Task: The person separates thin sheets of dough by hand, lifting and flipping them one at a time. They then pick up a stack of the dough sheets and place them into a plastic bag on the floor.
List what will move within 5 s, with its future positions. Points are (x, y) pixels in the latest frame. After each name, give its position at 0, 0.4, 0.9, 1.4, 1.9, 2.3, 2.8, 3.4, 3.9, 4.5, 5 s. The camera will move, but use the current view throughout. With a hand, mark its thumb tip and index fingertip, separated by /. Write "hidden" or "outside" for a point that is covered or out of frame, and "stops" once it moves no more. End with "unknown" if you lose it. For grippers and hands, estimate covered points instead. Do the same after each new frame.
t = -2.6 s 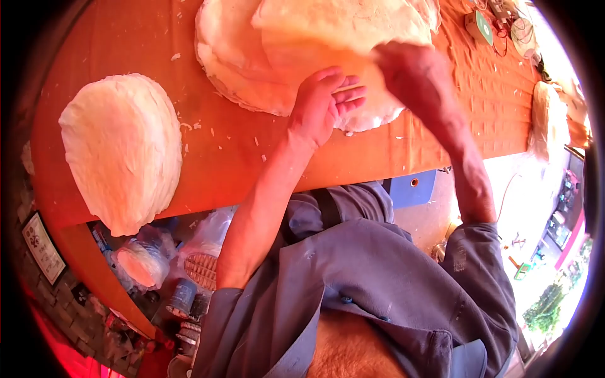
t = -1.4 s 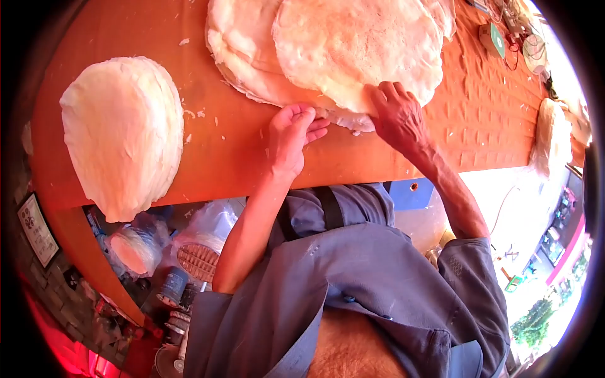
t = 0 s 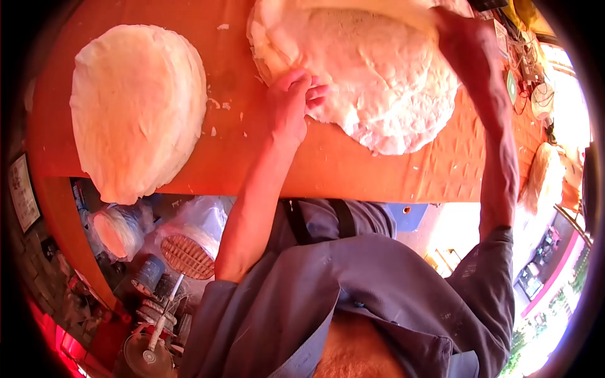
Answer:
bunch of thin dough sheets: (369, 6) (352, 16) (347, 19) (347, 21) (351, 29) (343, 30) (344, 33) (345, 37) (343, 44) (338, 46) (338, 47)
left hand: (308, 78)/(307, 71) (304, 71)/(303, 66) (313, 65)/(304, 63) (314, 52)/(305, 53) (308, 78)/(309, 78) (312, 69)/(321, 69) (299, 96)/(305, 92) (276, 92)/(270, 82) (293, 87)/(294, 87) (304, 73)/(319, 67) (305, 83)/(310, 72)
right hand: (441, 22)/(441, 26) (377, 64)/(373, 63) (353, 54)/(350, 52) (357, 44)/(357, 48) (361, 66)/(358, 62) (346, 74)/(343, 64) outside (375, 79)/(364, 68) (358, 89)/(348, 77) (333, 100)/(340, 80) (344, 88)/(350, 82)

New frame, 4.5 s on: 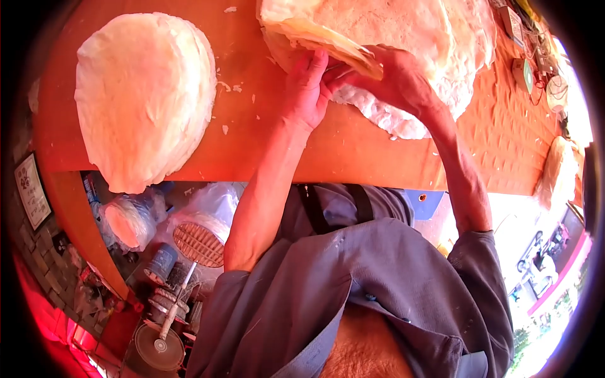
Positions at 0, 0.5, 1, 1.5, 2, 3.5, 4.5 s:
bunch of thin dough sheets: (354, 24) (354, 23) (397, 9) (493, 11) (358, 47) (387, 101) (81, 164)
left hand: (320, 50)/(335, 46) (320, 62)/(325, 51) (335, 51)/(340, 41) (311, 90)/(316, 84) (299, 112)/(311, 102) (262, 107)/(273, 92) (105, 187)/(105, 180)
right hand: (351, 79)/(357, 58) (362, 67)/(368, 61) (439, 11)/(448, 11) unknown

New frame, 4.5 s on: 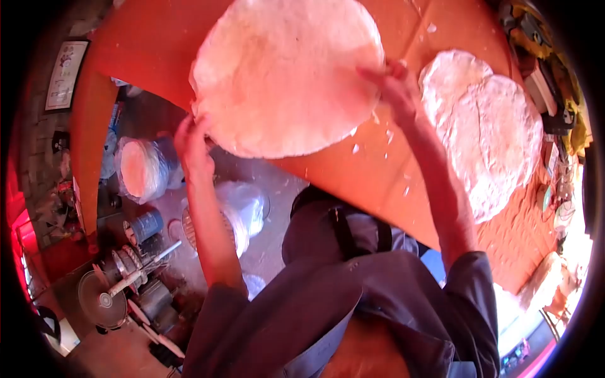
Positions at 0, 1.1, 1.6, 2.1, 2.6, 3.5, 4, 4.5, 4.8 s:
bunch of thin dough sheets: (288, 74) (287, 81) (289, 79) (287, 83) (304, 64) (320, 70) stops
bunch of thin dough sheets: hidden hidden hidden hidden hidden (510, 132) (510, 147) (493, 157) (492, 157)
left hand: (205, 116)/(205, 111) (216, 106)/(213, 92) (280, 109)/(273, 78) (282, 111)/(273, 80) (279, 111)/(272, 79) (432, 190)/(440, 170) (466, 177)/(462, 174) (463, 180)/(462, 181) (465, 183)/(465, 185)
right hand: (362, 72)/(371, 66) (376, 42)/(366, 47) (323, 86)/(337, 57) (292, 27)/outside (340, 28)/(353, 9) (509, 178)/(512, 163) (500, 187)/(500, 182) (483, 201)/(487, 191) (487, 206)/(491, 194)

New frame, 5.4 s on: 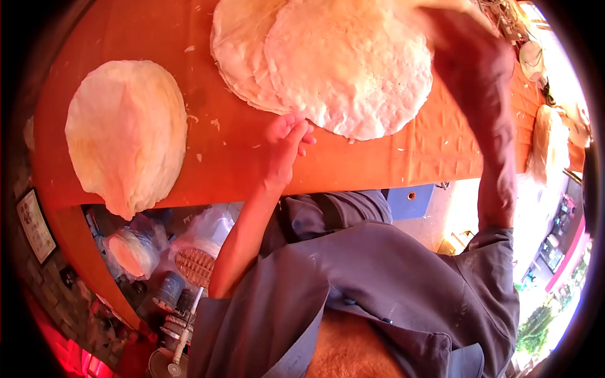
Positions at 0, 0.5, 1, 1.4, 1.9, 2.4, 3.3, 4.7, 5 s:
bunch of thin dough sheets: (430, 8) (349, 59) (347, 54) (389, 17) (302, 12) (286, 34) (297, 31) (280, 45) (275, 35)
left hand: (302, 121)/(304, 118) (331, 129)/(336, 133) (337, 113)/(343, 108) (301, 112)/(300, 102) (286, 96)/(286, 93) (287, 87)/(292, 87) (276, 107)/(280, 107) (274, 83)/(271, 71) (273, 81)/(273, 70)
right hand: (445, 28)/(427, 15) (379, 113)/(370, 105) (385, 102)/(372, 93) (427, 48)/(404, 29) (352, 36)/(329, 30) (309, 85)/(305, 67) (338, 57)/(331, 58) (296, 86)/(307, 45) (306, 68)/(304, 62)

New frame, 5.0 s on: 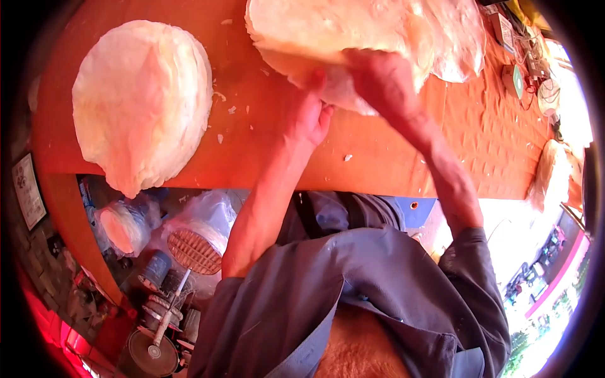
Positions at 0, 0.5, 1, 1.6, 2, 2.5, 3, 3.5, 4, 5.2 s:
bunch of thin dough sheets: (336, 26) (482, 20) (335, 54) (328, 72) (322, 76) (318, 98) (319, 82) (285, 53) (319, 79) (129, 106)
single round dough sheet: (452, 36) (452, 36) (452, 36) (434, 51) (477, 45) (326, 52) hidden hidden hidden hidden
left hand: (325, 74)/(324, 61) (300, 108)/(304, 99) (286, 127)/(306, 119) (290, 136)/(284, 116) (279, 133)/(273, 117) (252, 132)/(266, 113) (262, 133)/(272, 115) (239, 115)/(270, 97) (242, 109)/(242, 100) (68, 187)/(69, 172)

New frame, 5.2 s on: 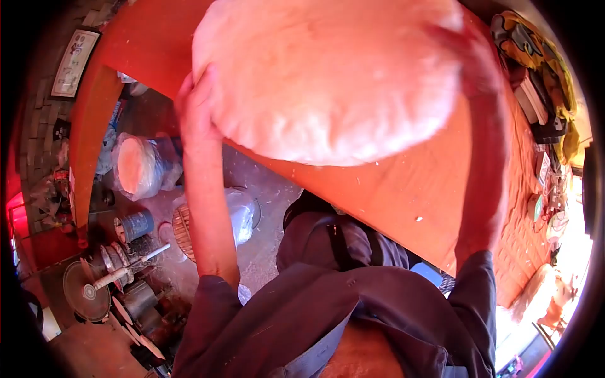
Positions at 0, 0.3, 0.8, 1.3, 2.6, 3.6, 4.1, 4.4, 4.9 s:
bunch of thin dough sheets: (326, 71) (280, 75) (275, 86) (273, 80) (260, 62) (245, 60) (282, 76) (277, 72) (280, 78)
left hand: (214, 67)/(219, 57) (205, 96)/(208, 94) (195, 86)/(214, 80) (187, 68)/(180, 60) (262, 47)/(261, 22) (202, 33)/(203, 26) (212, 33)/(232, 30) (207, 33)/(230, 30) (212, 43)/(237, 38)
right hand: (430, 28)/(425, 16) (345, 56)/(361, 48) (359, 56)/(360, 56) (330, 69)/(363, 58) (262, 19)/outside (292, 10)/(304, 7) (382, 60)/(379, 75) (374, 60)/(370, 69) (359, 81)/(367, 88)

